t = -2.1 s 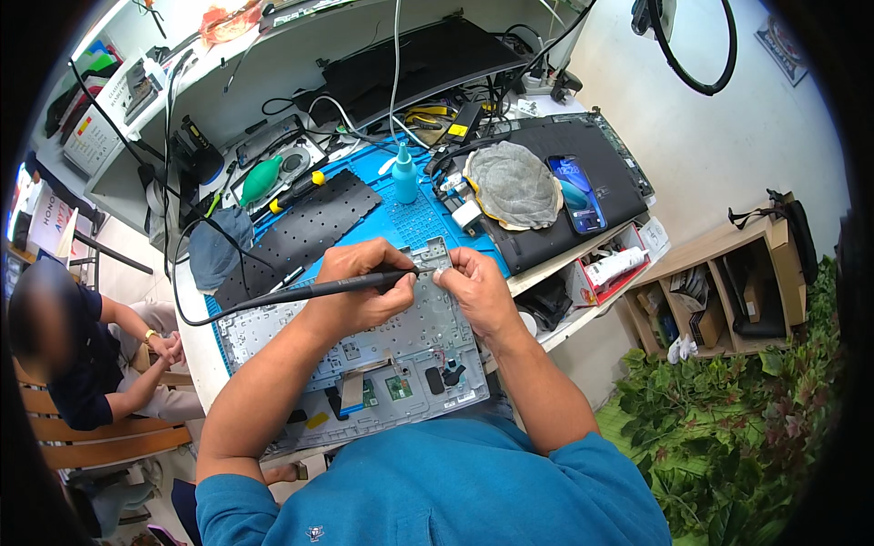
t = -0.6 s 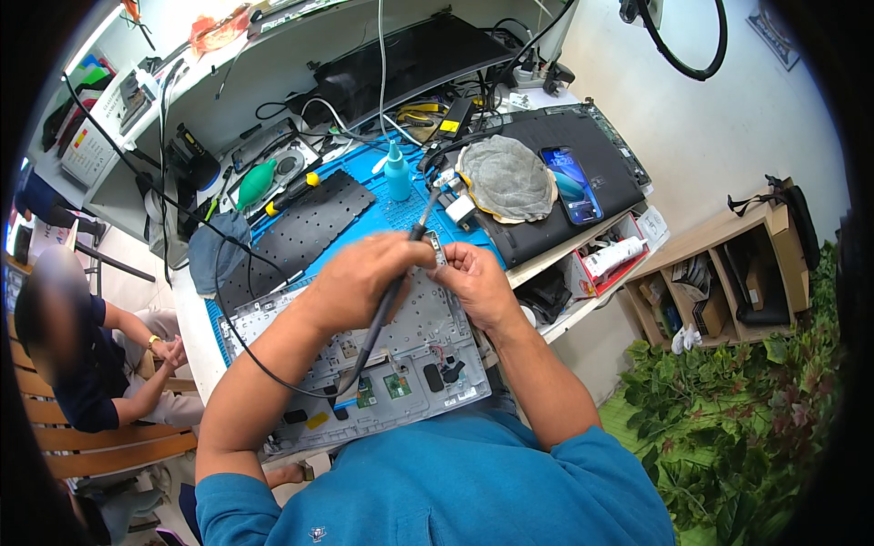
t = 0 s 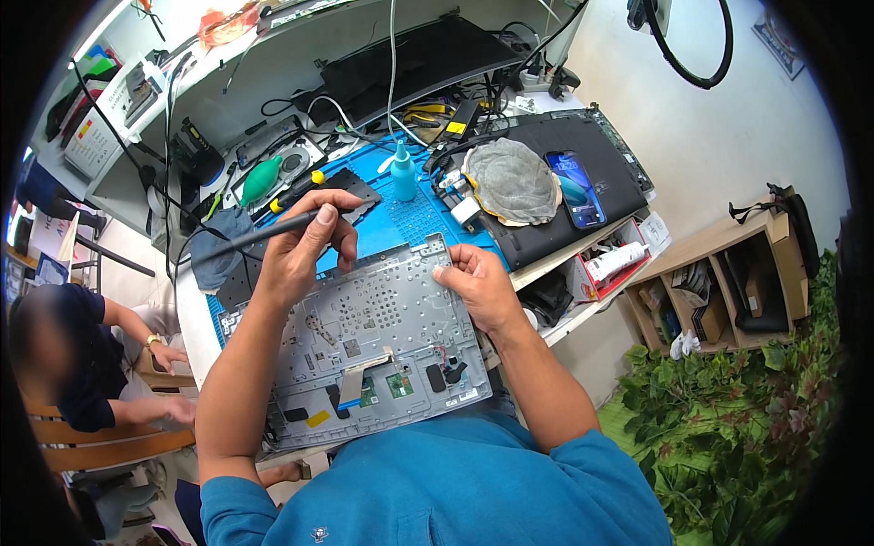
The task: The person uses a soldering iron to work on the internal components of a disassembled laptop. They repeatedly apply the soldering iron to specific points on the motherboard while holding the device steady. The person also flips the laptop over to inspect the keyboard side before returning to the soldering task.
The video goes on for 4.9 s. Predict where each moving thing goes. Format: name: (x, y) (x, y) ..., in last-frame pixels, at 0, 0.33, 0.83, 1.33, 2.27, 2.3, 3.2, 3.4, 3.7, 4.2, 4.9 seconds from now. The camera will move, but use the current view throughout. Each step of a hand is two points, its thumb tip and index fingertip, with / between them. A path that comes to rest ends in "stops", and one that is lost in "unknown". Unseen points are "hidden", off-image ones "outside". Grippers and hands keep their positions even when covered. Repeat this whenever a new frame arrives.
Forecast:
black corded soldering iron: (289, 225) (326, 233) (361, 247) (357, 247) (357, 246) (357, 246) (338, 293) (338, 296) stops
left hand: (332, 208)/(355, 204) (368, 231)/(360, 220) (397, 272)/(387, 237) (399, 271)/(388, 235) (399, 270)/(389, 234) (399, 270)/(389, 234) (381, 291)/(383, 268) (390, 296)/(387, 279) (389, 298)/(383, 286) stops
right hand: (434, 272)/(429, 262) (436, 272)/(431, 263) (436, 272)/(432, 260) (432, 270)/(429, 258) (427, 283)/(419, 278) stops

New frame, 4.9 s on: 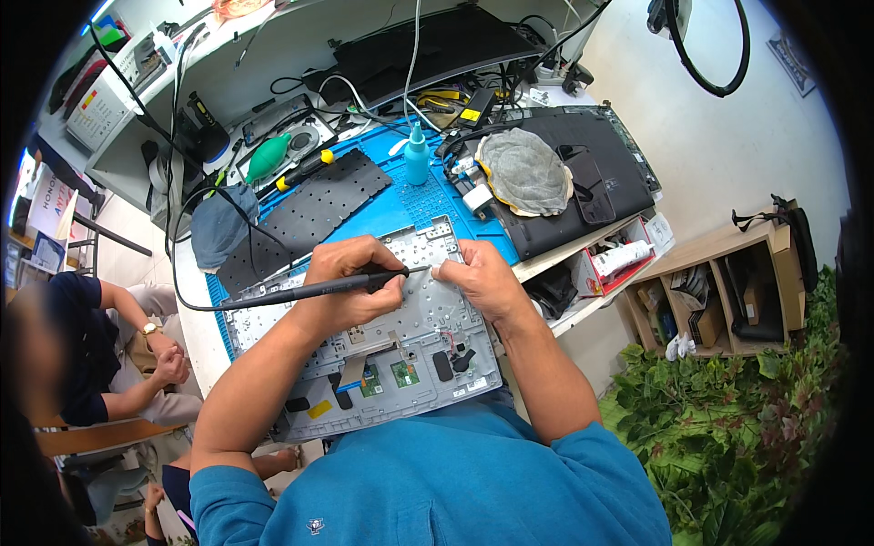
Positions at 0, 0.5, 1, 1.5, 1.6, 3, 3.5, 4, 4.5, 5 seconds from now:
black corded soldering iron: (345, 284) (384, 287) (362, 256) (345, 255) (350, 256) (312, 238) (352, 275) (359, 282) stops
left hand: (400, 282)/(393, 271) (412, 272)/(430, 259) (397, 240)/(404, 223) (378, 242)/(377, 218) (382, 250)/(378, 221) (355, 219)/(357, 196) (406, 272)/(403, 249) (415, 281)/(406, 271) stops
right hand: (435, 269)/(422, 262) (433, 267)/(422, 262) (434, 270)/(426, 264) (435, 270)/(426, 264) (436, 270)/(427, 263) (446, 273)/(442, 272) stops

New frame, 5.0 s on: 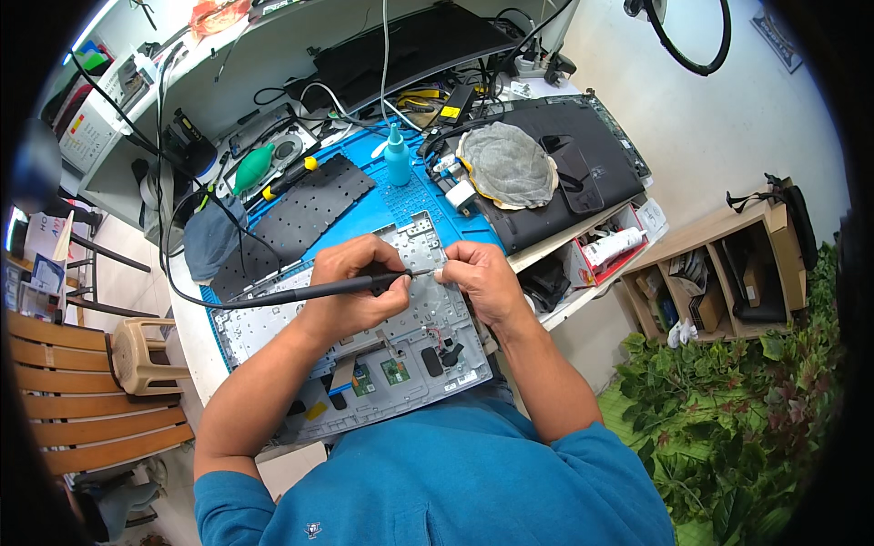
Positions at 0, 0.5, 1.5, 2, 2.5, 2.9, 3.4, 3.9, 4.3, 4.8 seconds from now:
black corded soldering iron: (345, 285) (346, 286) (362, 284) (396, 288) (338, 258) (338, 251) (327, 244) (321, 258) (310, 258) (334, 277)
left hand: (402, 281)/(393, 273) (404, 284)/(395, 274) (416, 271)/(419, 248) (426, 284)/(433, 262) (376, 248)/(370, 220) (380, 252)/(366, 218) (373, 240)/(356, 207) (366, 239)/(353, 198) (367, 232)/(379, 202) (393, 281)/(390, 260)
right hand: (436, 272)/(435, 271) (439, 275)/(434, 271) (436, 273)/(432, 269) (435, 273)/(429, 268) (436, 273)/(430, 267) (435, 277)/(427, 265) (435, 291)/(431, 281) (439, 286)/(436, 279) (450, 278)/(446, 276) (433, 278)/(427, 274)

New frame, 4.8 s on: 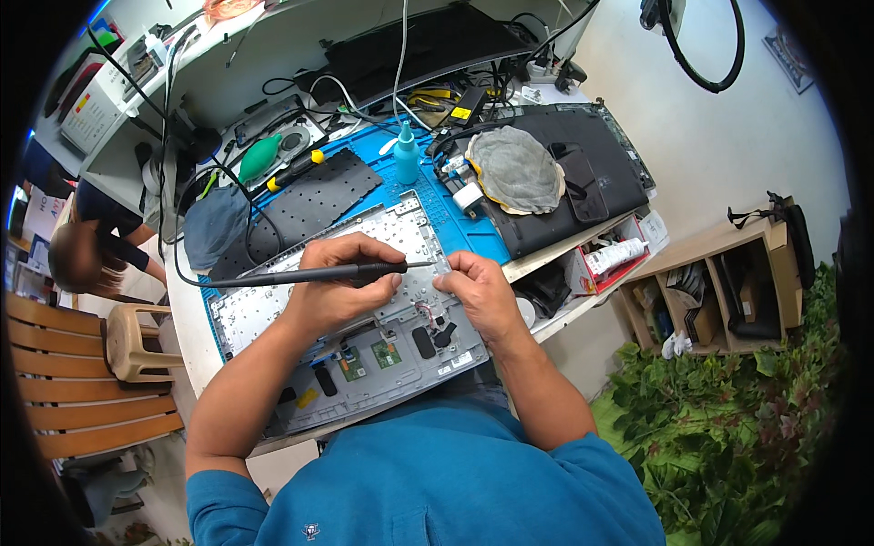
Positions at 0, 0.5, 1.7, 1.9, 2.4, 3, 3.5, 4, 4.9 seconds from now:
black corded soldering iron: (337, 273) (338, 269) (340, 272) (326, 262) (414, 288) (388, 281) (339, 234) stops
left hand: (398, 280)/(395, 259) (402, 278)/(395, 269) (401, 277)/(396, 268) (392, 255)/(395, 239) (419, 295)/(444, 275) (408, 272)/(421, 246) (384, 250)/(367, 195) (384, 250)/(366, 193) (379, 240)/(359, 187)
right hand: (436, 279)/(430, 274) (436, 278)/(429, 275) (436, 279)/(431, 274) (435, 279)/(430, 272) (434, 278)/(430, 269) (435, 279)/(430, 271) (437, 280)/(429, 271) (445, 293)/(436, 278) (441, 296)/(429, 292)

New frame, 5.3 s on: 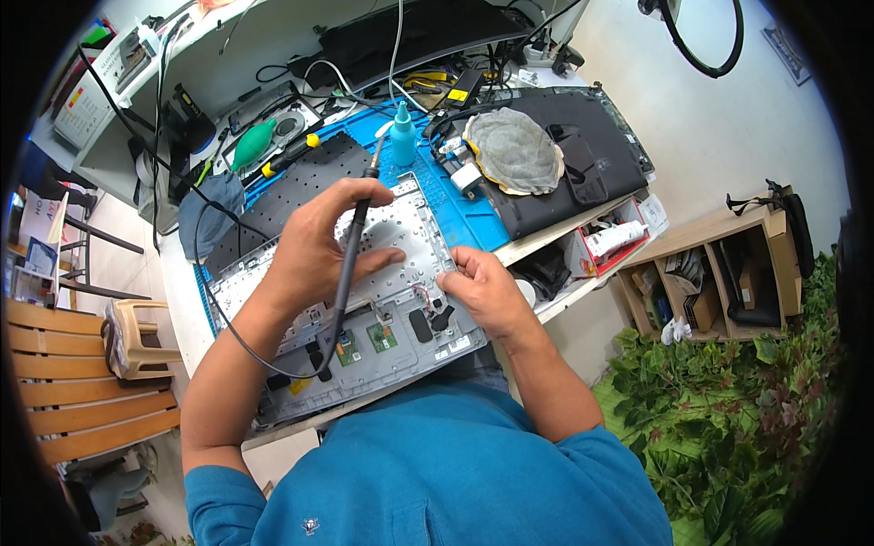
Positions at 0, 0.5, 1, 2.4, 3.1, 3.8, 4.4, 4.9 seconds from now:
black corded soldering iron: (355, 232) (389, 239) (388, 245) hidden hidden hidden hidden hidden
silver laptop keyboard top case: (348, 300) (350, 309) (351, 312) (332, 306) stops
left hand: (397, 255)/(386, 196) (418, 270)/(417, 214) (419, 275)/(416, 218) unknown

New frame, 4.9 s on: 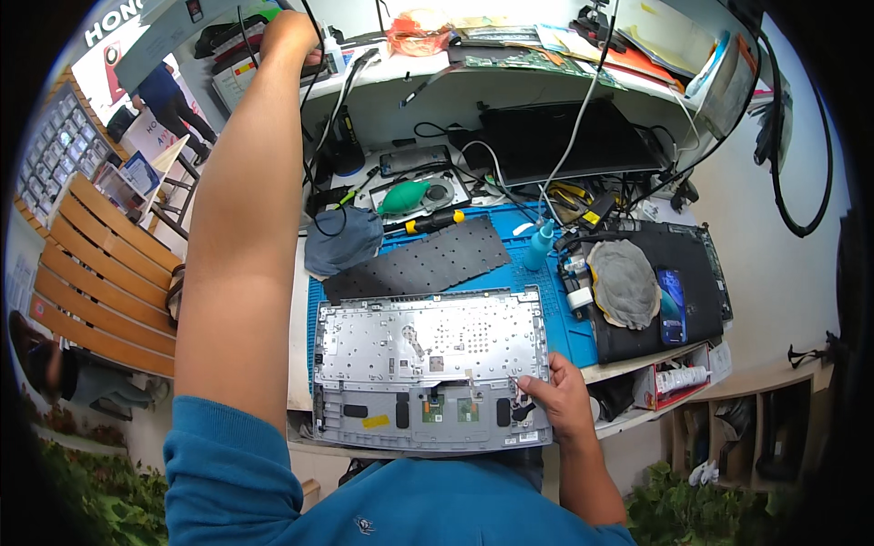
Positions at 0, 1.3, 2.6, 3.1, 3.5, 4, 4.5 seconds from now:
silver laptop keyboard top case: (430, 370) (433, 370) (431, 368) (444, 373) (449, 369) (465, 295) (420, 323)
black perforated keyboard backing sheet: (421, 261) (421, 261) (432, 257) (380, 214) (386, 198) hidden hidden
left hand: (308, 27)/(313, 34) (312, 26)/(307, 38) (382, 289)/(385, 238) (367, 205)/(366, 184) (442, 292)/(439, 240) (393, 289)/(395, 246) (239, 344)/(289, 276)
right hand: (522, 381)/(525, 364) (520, 382)/(525, 365) (525, 379)/(530, 359) (537, 389)/(545, 369) (544, 382)/(552, 359) (558, 242)/(553, 195) (374, 261)/(338, 247)

